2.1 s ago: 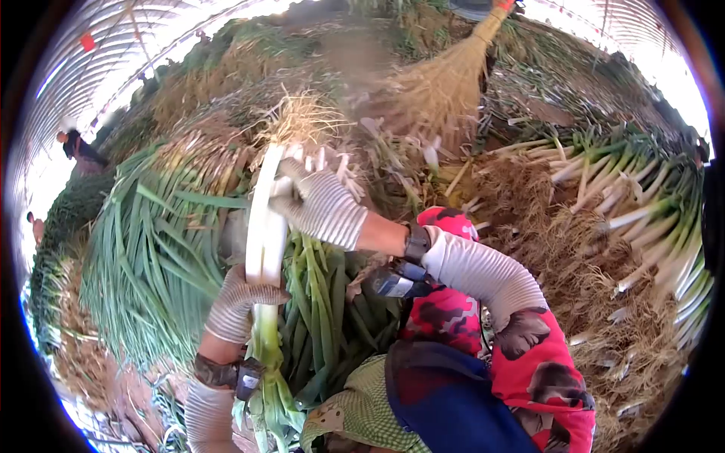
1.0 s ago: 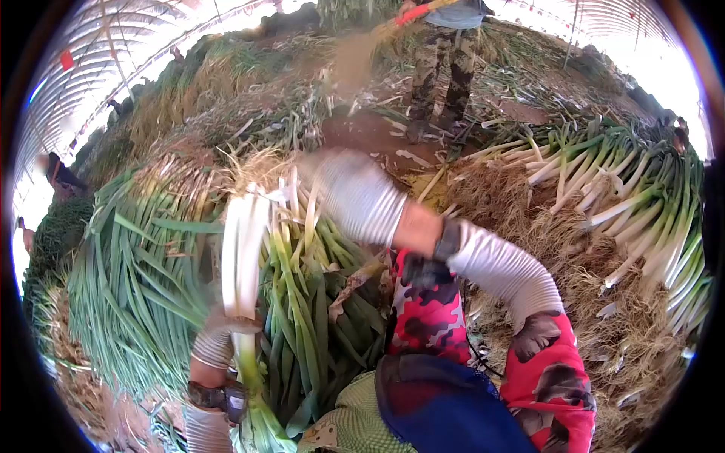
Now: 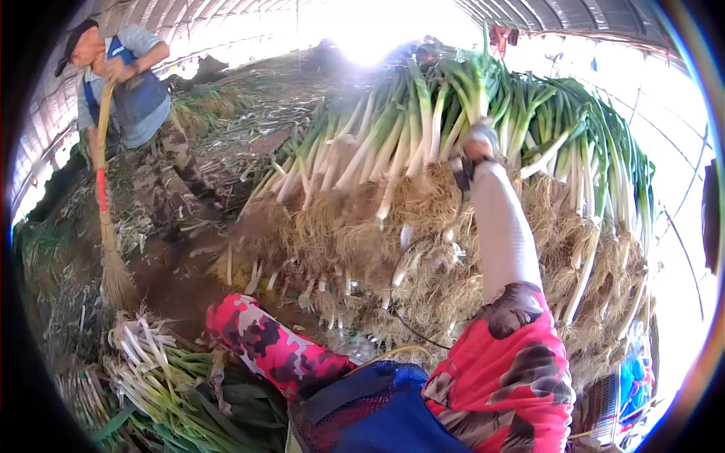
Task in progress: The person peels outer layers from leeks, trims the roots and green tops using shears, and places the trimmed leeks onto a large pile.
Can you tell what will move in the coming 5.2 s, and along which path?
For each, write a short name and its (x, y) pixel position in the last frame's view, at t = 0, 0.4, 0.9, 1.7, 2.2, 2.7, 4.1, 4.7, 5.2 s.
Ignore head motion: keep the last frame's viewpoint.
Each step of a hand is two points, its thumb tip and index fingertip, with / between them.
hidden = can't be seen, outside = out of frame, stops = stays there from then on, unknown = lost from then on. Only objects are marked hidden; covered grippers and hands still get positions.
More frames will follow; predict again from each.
bunch of leeks: (476, 113) (453, 107) hidden hidden hidden hidden hidden hidden hidden
bunch of leeks: hidden hidden (156, 396) (155, 402) (152, 412) hidden (131, 451) outside (165, 441)
peeled leek skin strip: hidden hidden hidden hidden hidden (120, 310) (116, 322) (148, 261) hidden
left hand: (205, 408)/(190, 385) (155, 426)/(145, 413) (170, 398)/(158, 401) (170, 409)/(160, 403) (171, 432)/(157, 424) unknown
right hand: (464, 125)/(477, 111) (441, 138)/(452, 126) (180, 357)/(178, 351) (174, 377)/(175, 371) (177, 377)/(179, 378) (110, 290)/(106, 290) (101, 324)/(95, 319) (164, 302)/(156, 296) unknown

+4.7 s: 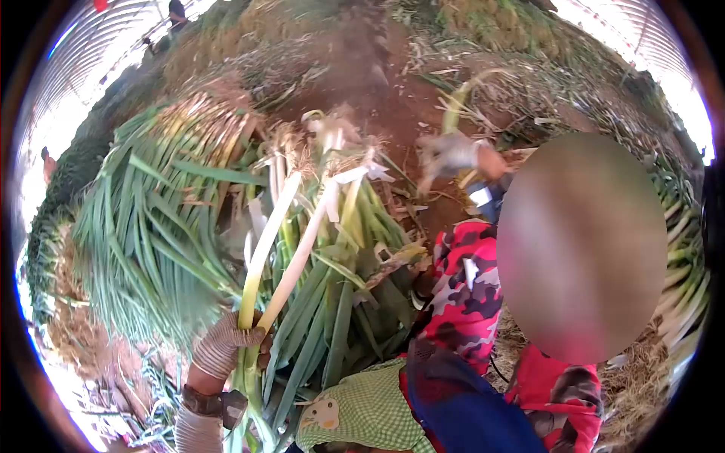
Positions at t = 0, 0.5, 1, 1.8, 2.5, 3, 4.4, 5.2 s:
bunch of leeks: (256, 308) (279, 295) (301, 282) (317, 217) (261, 234) (147, 219) (164, 272) (153, 297)
peeled leek skin with green tip: hidden hidden hidden hidden hidden (356, 82) (229, 102) (279, 79)

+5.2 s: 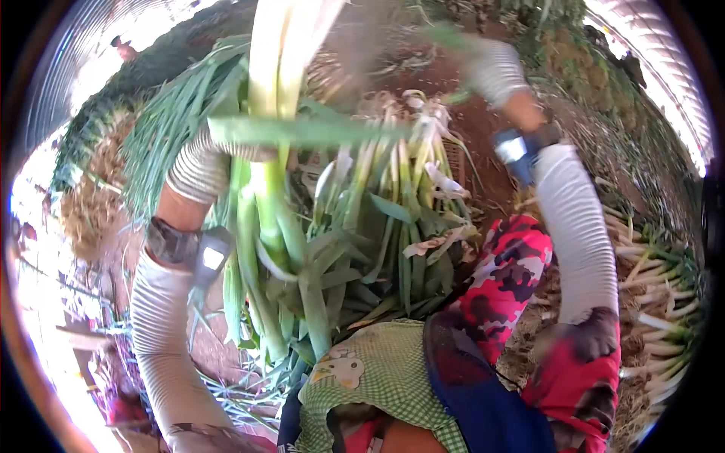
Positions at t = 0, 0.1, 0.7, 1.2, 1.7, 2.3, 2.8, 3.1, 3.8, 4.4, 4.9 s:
bunch of leeks: (267, 147) (234, 134) (234, 63) (332, 54) (489, 80) hidden hidden hidden hidden hidden hidden
bunch of leeks: hidden hidden hidden hidden hidden hidden hidden (367, 190) (362, 180) (350, 180) (319, 171)
left hand: (258, 131)/(280, 113) (226, 107)/(249, 97) (235, 5)/(244, 8) (349, 91)/(357, 97) (434, 154)/(434, 162) (404, 167)/(406, 174) (359, 176)/(359, 179) (387, 201)/(385, 197) (366, 198)/(346, 183) (356, 191)/(360, 178) (327, 197)/(333, 169)
right hand: (444, 73)/(438, 61) (496, 76)/(498, 68) (341, 232)/(326, 213) (404, 111)/(378, 56) (448, 122)/(430, 111) unknown

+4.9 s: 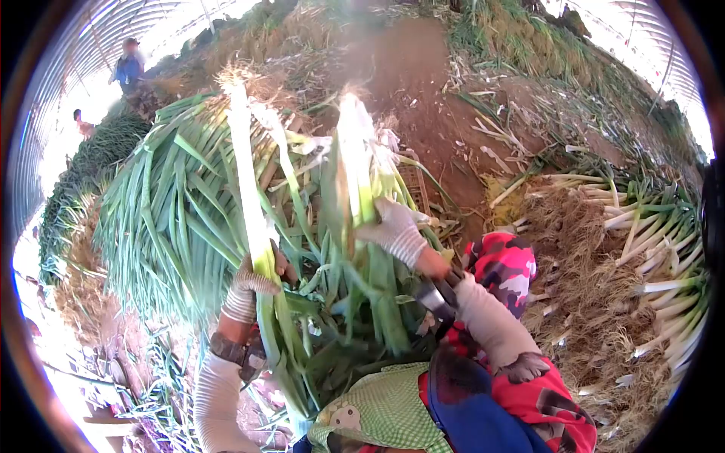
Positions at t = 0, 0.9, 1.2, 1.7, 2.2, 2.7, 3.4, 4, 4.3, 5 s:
bunch of leeks: (263, 260) (306, 216) (281, 211) (274, 240) (196, 294) (249, 315) (296, 271) (648, 139) hidden hidden
clump of peeled leek leaves: hidden hidden hidden (374, 95) (513, 97) (494, 67) hidden hidden hidden hidden
left hand: (277, 287)/(278, 252) (331, 227)/(322, 206) (311, 234)/(300, 178) (293, 296)/(294, 232) (204, 340)/(218, 289) (256, 365)/(275, 314) (299, 287)/(308, 255) (536, 312)/(542, 278) (624, 400)/(634, 373) (184, 181)/(188, 172)
right hand: (360, 235)/(377, 214) (310, 294)/(327, 240) (387, 123)/(411, 85) (331, 146)/(326, 97) (530, 73)/(529, 71) (484, 34)/(479, 29) (408, 115)/(395, 100) (669, 120)/(656, 79) unknown

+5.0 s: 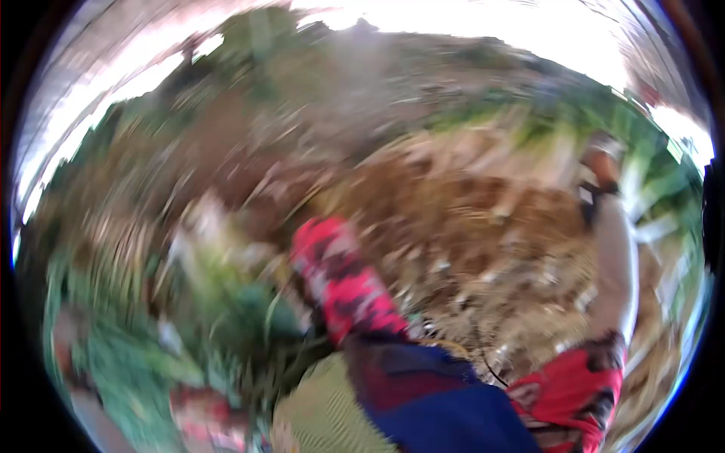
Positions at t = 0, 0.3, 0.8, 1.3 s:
bunch of leeks: hidden (206, 295) (205, 285) (203, 266)
left hand: (86, 285)/(86, 281) (150, 302)/(151, 295) (93, 315)/(94, 317) (211, 280)/(190, 276)
right hand: (576, 152)/(586, 135) (349, 198)/(339, 179) (234, 281)/(231, 272) (218, 278)/(223, 260)

